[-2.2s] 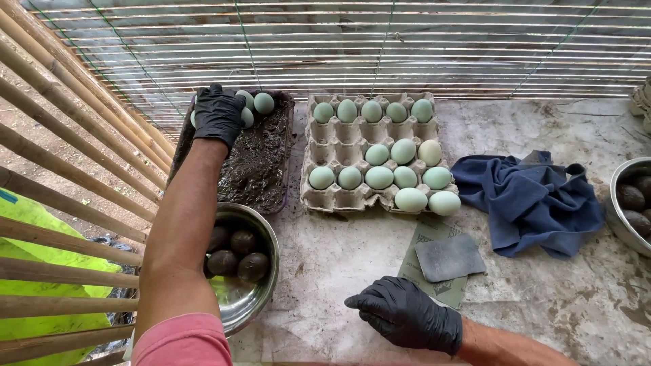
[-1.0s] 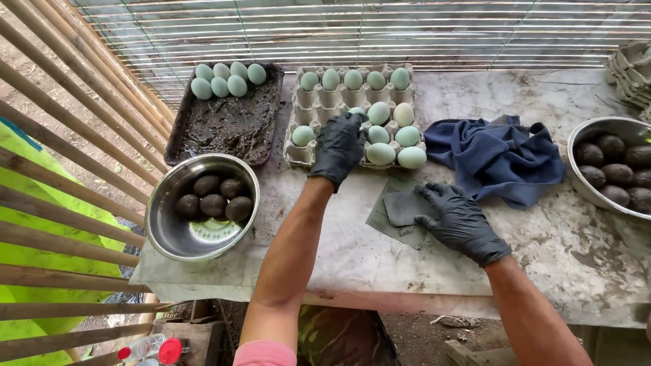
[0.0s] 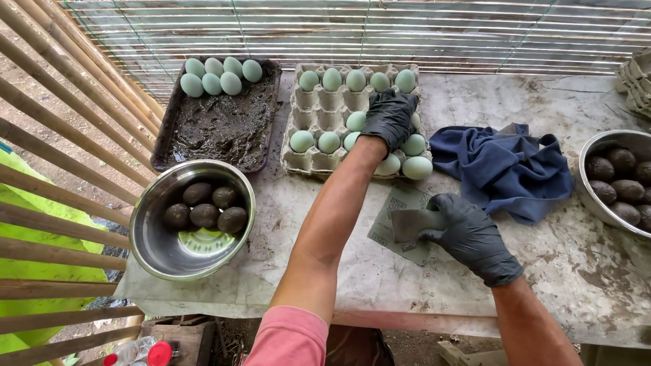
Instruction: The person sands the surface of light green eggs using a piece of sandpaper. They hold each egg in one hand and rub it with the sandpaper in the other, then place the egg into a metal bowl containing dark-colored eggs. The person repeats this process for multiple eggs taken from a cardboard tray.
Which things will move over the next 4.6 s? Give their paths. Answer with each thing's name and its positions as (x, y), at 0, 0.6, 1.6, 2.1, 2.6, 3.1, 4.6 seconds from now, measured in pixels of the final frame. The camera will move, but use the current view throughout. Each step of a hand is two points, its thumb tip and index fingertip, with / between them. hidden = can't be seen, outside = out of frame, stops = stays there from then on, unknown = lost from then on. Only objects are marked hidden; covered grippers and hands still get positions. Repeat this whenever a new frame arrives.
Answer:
pale cream egg: hidden hidden (331, 186) (339, 192) (348, 195) (347, 188) (349, 186)
small gray sandpaper piece: (415, 224) (419, 237) (391, 207) (356, 185) (346, 183) (336, 210) (380, 192)
left hand: (412, 121)/(416, 102) (414, 115)/(421, 96) (322, 158)/(342, 166) (326, 168)/(346, 180) (337, 176)/(347, 184) (334, 179)/(342, 173) (335, 178)/(350, 163)
right hand: (421, 233)/(431, 209) (427, 249)/(426, 236) (379, 219)/(381, 186) (362, 193)/(354, 172) (343, 203)/(339, 171) (341, 223)/(333, 194) (375, 193)/(382, 183)

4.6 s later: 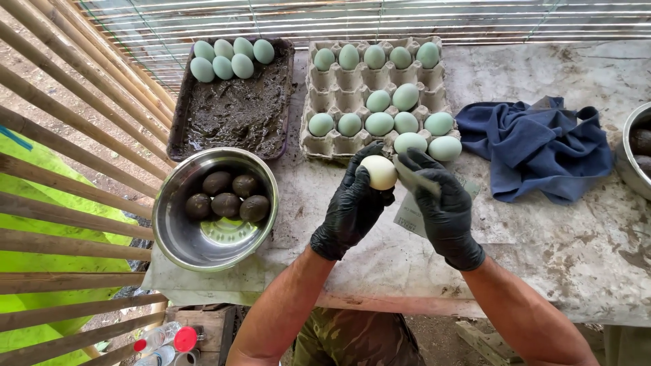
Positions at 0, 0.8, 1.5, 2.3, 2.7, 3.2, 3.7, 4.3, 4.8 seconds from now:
pale cream egg: (378, 172) (363, 167) (351, 155) (365, 113) (373, 117) (376, 123) (378, 152) (379, 176) (378, 169)
small gray sandpaper piece: (415, 178) (365, 198) (363, 232) (361, 234) (360, 233) (361, 232) (437, 184) (380, 189) (370, 197)
left hand: (364, 165)/(377, 148) (338, 141)/(362, 144) (342, 152)/(355, 144) (383, 125)/(344, 93) (391, 128)/(358, 99) (368, 123)/(382, 118) (369, 130)/(383, 134) (369, 158)/(388, 158) (369, 157)/(386, 158)
right hand: (407, 178)/(413, 168) (371, 220)/(359, 207) (375, 251)/(362, 242) (371, 256)/(358, 243) (371, 256)/(357, 242) (371, 254)/(357, 241) (430, 207)/(430, 172) (385, 213)/(372, 188) (380, 212)/(369, 189)

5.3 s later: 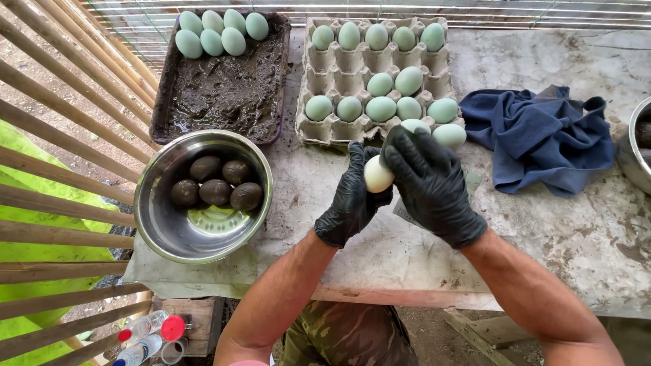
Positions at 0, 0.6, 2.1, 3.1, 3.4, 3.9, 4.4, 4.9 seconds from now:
pale cream egg: (378, 174) (372, 166) (376, 160) (381, 157) (379, 161) (375, 152) (378, 159) (367, 151)
small gray sandpaper piece: (395, 140) (378, 164) (391, 141) (398, 130) (392, 130) (389, 161) (393, 143) (370, 171)
left hand: (352, 143)/(380, 157) (348, 138)/(382, 149) (369, 139)/(382, 130) (375, 149)/(378, 138) (374, 148)/(376, 137) (369, 143)/(374, 135) (374, 146)/(376, 138) (366, 130)/(376, 131)
right hand: (389, 180)/(379, 160) (393, 179)/(372, 166) (379, 184)/(374, 150) (389, 172)/(385, 134) (386, 175)/(384, 138) (386, 195)/(382, 156) (385, 180)/(382, 145) (372, 210)/(356, 177)

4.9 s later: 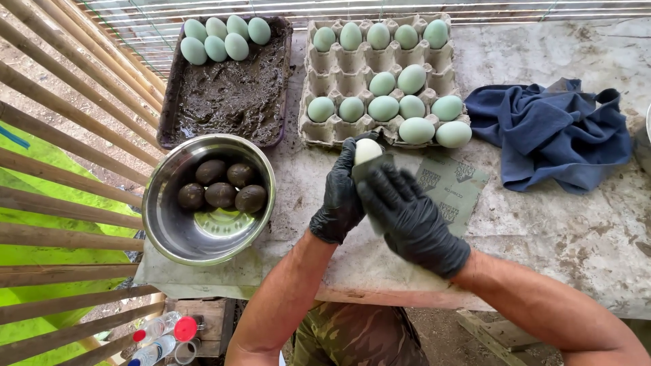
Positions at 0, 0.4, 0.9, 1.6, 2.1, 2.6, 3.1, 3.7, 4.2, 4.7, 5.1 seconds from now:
pale cream egg: (368, 154) (367, 164) (374, 154) (365, 163) (362, 171) (361, 161) (377, 175) (381, 174) (363, 168) (370, 179) (369, 173)
small gray sandpaper piece: (372, 173) (378, 156) (375, 170) (378, 161) (371, 150) (365, 171) (396, 153) (383, 152) (361, 188) (379, 153) (370, 189)
left hand: (366, 132)/(377, 133) (362, 136)/(378, 139) (364, 133)/(380, 136) (345, 137)/(375, 146) (348, 141)/(373, 155) (365, 141)/(374, 150) (351, 140)/(382, 150) (333, 139)/(371, 147) (325, 141)/(374, 154) (328, 145)/(376, 156) (325, 146)/(380, 157)
right hand: (375, 212)/(358, 179) (385, 202)/(363, 169) (382, 207)/(362, 176) (385, 204)/(369, 172) (370, 199)/(356, 172) (375, 209)/(355, 180) (393, 173)/(386, 135) (378, 195)/(376, 156) (368, 220)/(353, 191) (381, 200)/(368, 165) (379, 224)/(360, 193)

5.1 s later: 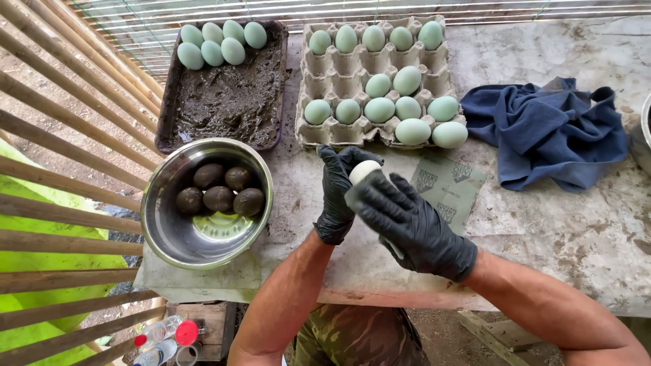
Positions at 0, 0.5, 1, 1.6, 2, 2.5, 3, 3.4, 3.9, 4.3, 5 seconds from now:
pale cream egg: (365, 174) (371, 186) (359, 183) (355, 178) (364, 160) (364, 165) (357, 168) (361, 177) (352, 172) (352, 170) (357, 167)
small gray sandpaper piece: (366, 190) (377, 155) (371, 167) (368, 168) (377, 154) (377, 150) (367, 170) (379, 146) (370, 168) (371, 158) (370, 163)
left hand: (321, 148)/(376, 158) (329, 154)/(378, 158) (323, 158)/(370, 162) (312, 151)/(368, 155) (353, 137)/(376, 143) (353, 143)/(373, 142) (349, 144)/(366, 153) (338, 144)/(367, 153) (318, 145)/(360, 152) (314, 146)/(359, 152) (312, 147)/(366, 153)
right hand: (375, 225)/(356, 194) (385, 197)/(370, 162) (378, 207)/(359, 180) (375, 207)/(358, 180) (376, 189)/(365, 158) (376, 192)/(361, 162) (371, 211)/(359, 179) (376, 199)/(366, 166) (374, 219)/(358, 189) (370, 213)/(356, 181) (370, 209)/(357, 178)

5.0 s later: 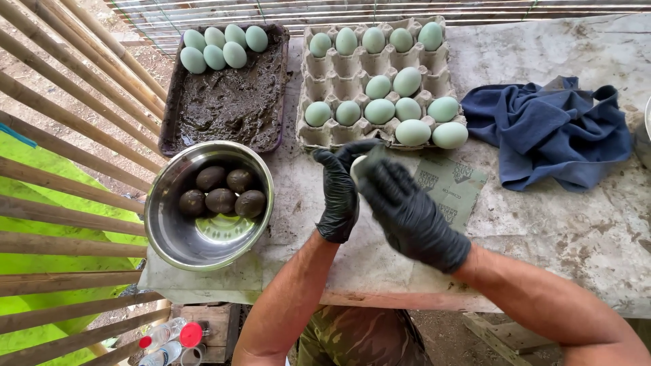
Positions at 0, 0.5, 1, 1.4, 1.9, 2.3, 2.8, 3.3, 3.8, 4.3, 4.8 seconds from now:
pale cream egg: (359, 169) (360, 180) (355, 173) (353, 174) (351, 164) (349, 164) (356, 169) (343, 157) (360, 172) (350, 169) (359, 161)
small gray sandpaper piece: (371, 165) (379, 156) (362, 185) (374, 157) (357, 178) (371, 164) (371, 158) (394, 153) (373, 152) (376, 163) (363, 168)
left hand: (314, 149)/(368, 154) (306, 152)/(364, 155) (308, 146)/(358, 151) (314, 143)/(356, 151) (328, 138)/(354, 147) (345, 144)/(359, 148) (335, 138)/(361, 147) (304, 141)/(338, 141) (319, 146)/(357, 148) (308, 144)/(357, 146) (324, 143)/(367, 151)
right hand: (372, 211)/(358, 180) (373, 207)/(359, 178) (371, 225)/(350, 199) (376, 208)/(359, 181) (368, 215)/(348, 193) (372, 207)/(354, 187) (373, 211)/(360, 179) (392, 206)/(384, 169) (371, 203)/(361, 172) (370, 211)/(355, 185) (368, 215)/(351, 186)

